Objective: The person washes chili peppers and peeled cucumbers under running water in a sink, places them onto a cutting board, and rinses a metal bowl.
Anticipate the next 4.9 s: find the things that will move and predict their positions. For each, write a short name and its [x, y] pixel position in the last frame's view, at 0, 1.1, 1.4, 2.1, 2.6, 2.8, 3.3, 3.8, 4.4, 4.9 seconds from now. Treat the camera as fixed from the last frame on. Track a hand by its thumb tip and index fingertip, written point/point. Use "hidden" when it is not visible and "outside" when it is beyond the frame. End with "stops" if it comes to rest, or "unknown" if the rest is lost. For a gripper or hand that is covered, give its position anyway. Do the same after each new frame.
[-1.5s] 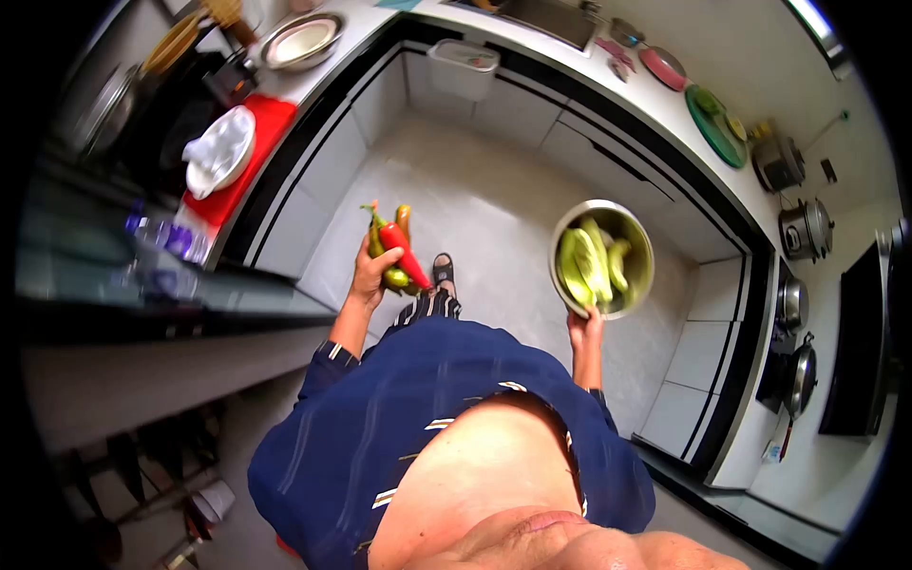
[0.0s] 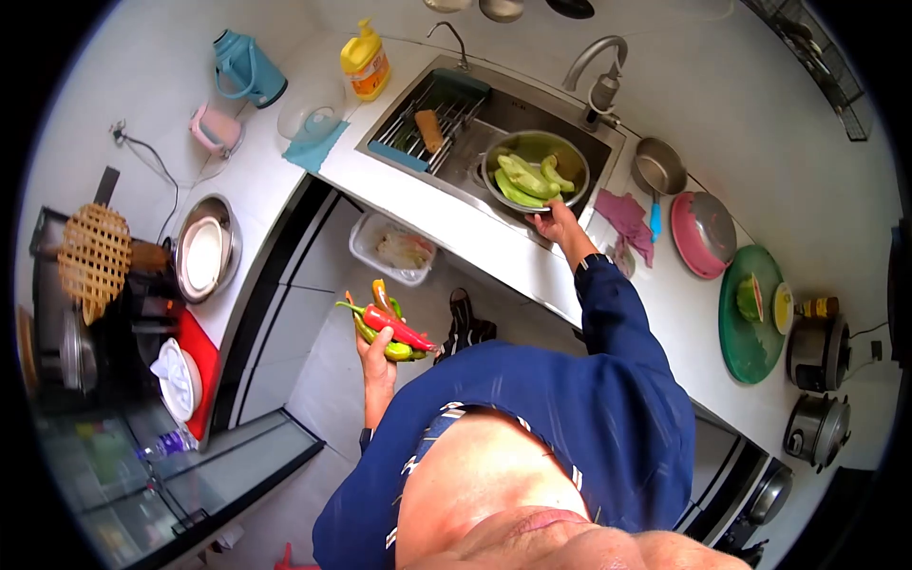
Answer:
bunch of red and green chili peppers: [389, 329] [418, 172] [407, 176] [369, 246] [359, 391] [351, 416] [308, 482] [304, 422] [483, 215] [534, 127]
small chili stem: [348, 305] [435, 147] [420, 143] [407, 160] [402, 278] [388, 256] hidden hidden hidden hidden
left hand: [389, 329]/[371, 306] [430, 178]/[422, 154] [417, 184]/[410, 157] [371, 242]/[356, 229] [354, 390]/[339, 386] [346, 416]/[332, 412] [305, 483]/[294, 475] [293, 429]/[289, 407] [478, 203]/[474, 197] [535, 116]/[530, 116]
right hand: [544, 202]/[535, 205] [429, 155]/[440, 160] [415, 147]/[424, 162] [402, 165]/[399, 174] [403, 278]/[404, 287] [385, 257]/[388, 267] [390, 284]/[388, 286] [433, 289]/[442, 301] [600, 181]/[595, 185] [620, 121]/[610, 126]

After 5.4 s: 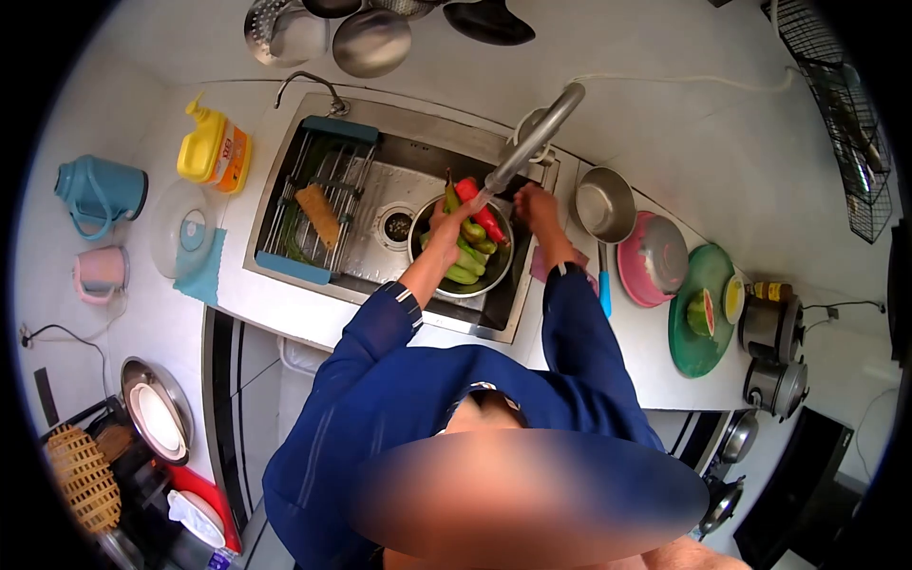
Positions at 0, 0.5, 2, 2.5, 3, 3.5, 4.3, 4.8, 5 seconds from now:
bunch of red and green chili peppers: [475, 215] [471, 209] [452, 219] [464, 225] [476, 215] [472, 226] [494, 234] stops
left hand: [473, 204]/[465, 193] [476, 233]/[464, 207] [430, 207]/[438, 199] [450, 213]/[447, 202] [471, 219]/[450, 201] [458, 231]/[445, 211] [481, 228]/[476, 206] [479, 208]/[479, 196] [468, 199]/[473, 191]
right hand: [528, 180]/[519, 189] [478, 190]/[468, 195] [481, 179]/[467, 185] [452, 219]/[455, 204] [484, 200]/[489, 199] [473, 205]/[471, 200] [493, 217]/[491, 209] [486, 222]/[486, 210] [483, 223]/[483, 214]

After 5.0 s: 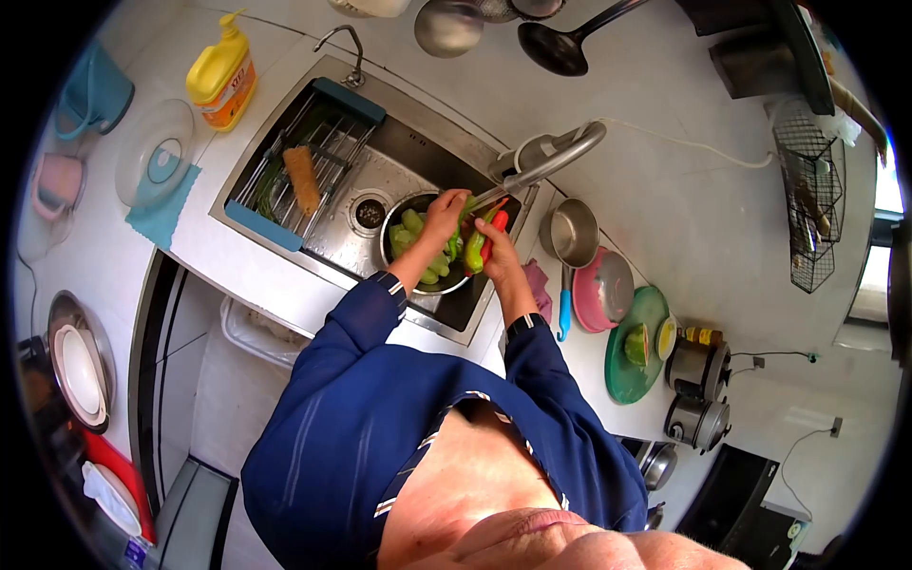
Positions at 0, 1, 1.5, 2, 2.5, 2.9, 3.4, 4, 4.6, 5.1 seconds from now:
bunch of red and green chili peppers: [480, 237] [478, 224] [471, 198] [473, 225] [478, 234] [472, 236] [460, 221] [412, 211] [376, 248] [437, 223]
left hand: [464, 197]/[468, 191] [465, 206]/[464, 203] [465, 197]/[454, 180] [465, 215]/[462, 195] [481, 194]/[477, 191] [480, 236]/[481, 213] [460, 212]/[457, 201] [416, 202]/[418, 194] [378, 237]/[383, 226] [441, 212]/[442, 202]
right hand: [477, 222]/[475, 214] [481, 195]/[480, 194] [478, 179]/[486, 170] [482, 200]/[490, 186] [487, 203]/[488, 196] [490, 199]/[484, 201] [483, 190]/[473, 191] [489, 191]/[476, 187] [429, 222]/[430, 208] [471, 205]/[460, 214]

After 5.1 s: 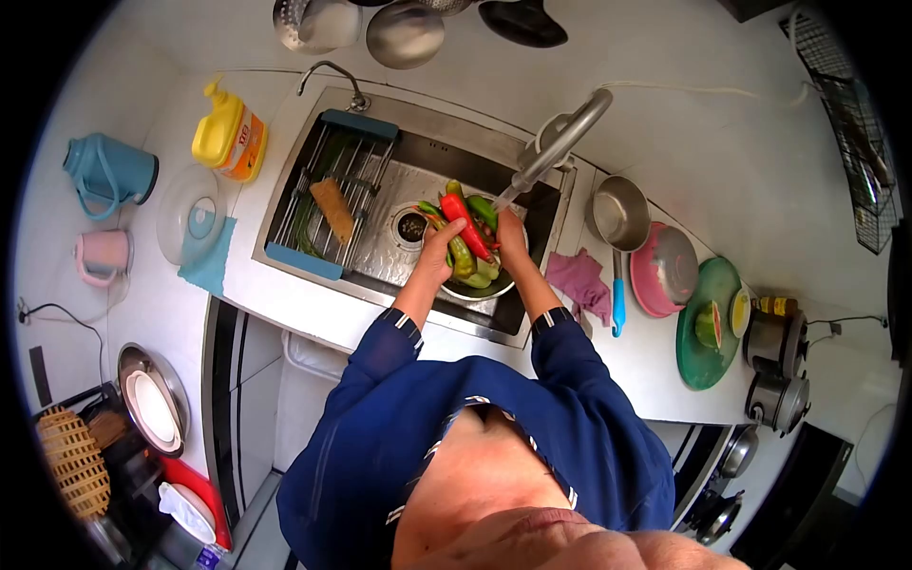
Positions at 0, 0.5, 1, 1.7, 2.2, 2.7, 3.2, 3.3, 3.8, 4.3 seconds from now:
bunch of red and green chili peppers: [463, 232] [464, 222] [461, 224] [477, 214] [465, 224] [453, 234] [435, 242] [432, 246] [438, 254] [472, 249]
left hand: [462, 221]/[464, 210] [467, 220]/[460, 200] [455, 223]/[458, 206] [478, 214]/[477, 192] [460, 220]/[462, 205] [450, 228]/[453, 209] [431, 235]/[440, 217] [429, 241]/[438, 222] [443, 252]/[443, 234] [490, 264]/[477, 240]
right hand: [497, 206]/[487, 218] [480, 212]/[482, 210] [480, 198]/[481, 215] [495, 201]/[495, 184] [505, 208]/[496, 199] [474, 230]/[474, 202] [555, 197]/[553, 196] [562, 187]/[560, 187] [541, 204]/[534, 199] [492, 262]/[487, 250]

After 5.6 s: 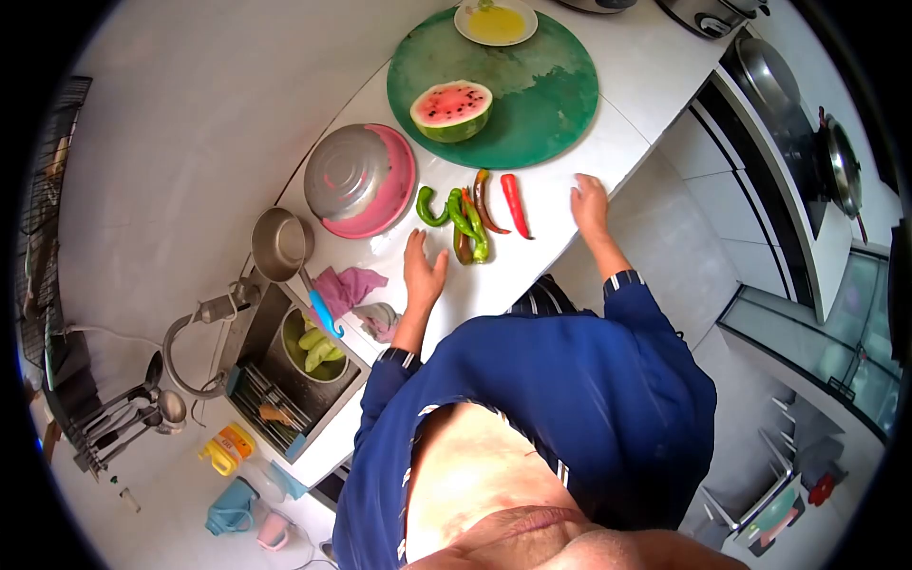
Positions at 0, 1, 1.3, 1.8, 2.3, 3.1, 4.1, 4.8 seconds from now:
long curved peeled cucumber: hidden [321, 350] [321, 350] [321, 350] [322, 347] [293, 361] [275, 381] [289, 365]
metal faucet lever: [251, 292] [251, 292] [251, 292] [251, 292] [244, 296] [235, 308] stops
left hand: [445, 253]/[422, 231] [329, 384]/[328, 380] [325, 355]/[321, 349] [320, 361]/[324, 357] [323, 339]/[330, 339] [297, 370]/[298, 358] [267, 390]/[272, 382] [270, 361]/[280, 353]
right hand: [575, 189]/[576, 175] [505, 269]/[510, 265] [333, 371]/[333, 369] [248, 318]/[254, 315] [249, 297]/[254, 299] [279, 362]/[275, 351] [250, 361]/[254, 366] [264, 370]/[277, 361]

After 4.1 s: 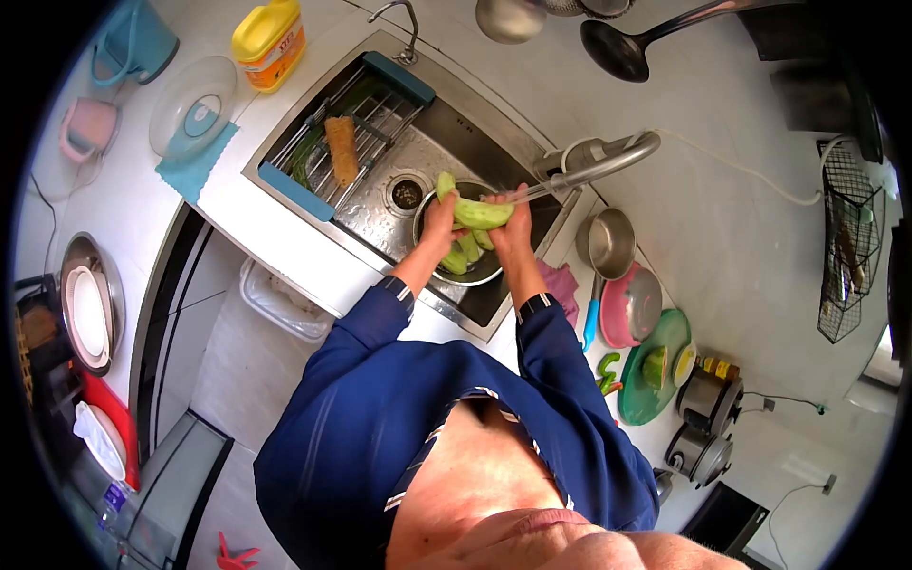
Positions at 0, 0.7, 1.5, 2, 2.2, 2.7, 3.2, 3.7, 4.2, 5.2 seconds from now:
long curved peeled cucumber: [475, 212] [492, 236] [508, 233] [483, 237] [467, 238] [473, 221] [500, 227] [494, 240] [491, 254] [590, 382]
left hand: [457, 193]/[459, 197] [493, 201]/[490, 210] [515, 245]/[509, 219] [457, 217]/[456, 224] [446, 206]/[436, 206] [481, 194]/[470, 187] [513, 193]/[510, 176] [499, 198]/[508, 207] [503, 266]/[499, 263] [464, 300]/[465, 294]
right hand: [518, 188]/[510, 192] [507, 211]/[496, 217] [525, 199]/[513, 200] [505, 188]/[497, 191] [485, 203]/[481, 208] [479, 250]/[489, 225] [500, 217]/[486, 215] [512, 217]/[506, 225] [498, 199]/[488, 208] [585, 376]/[604, 362]

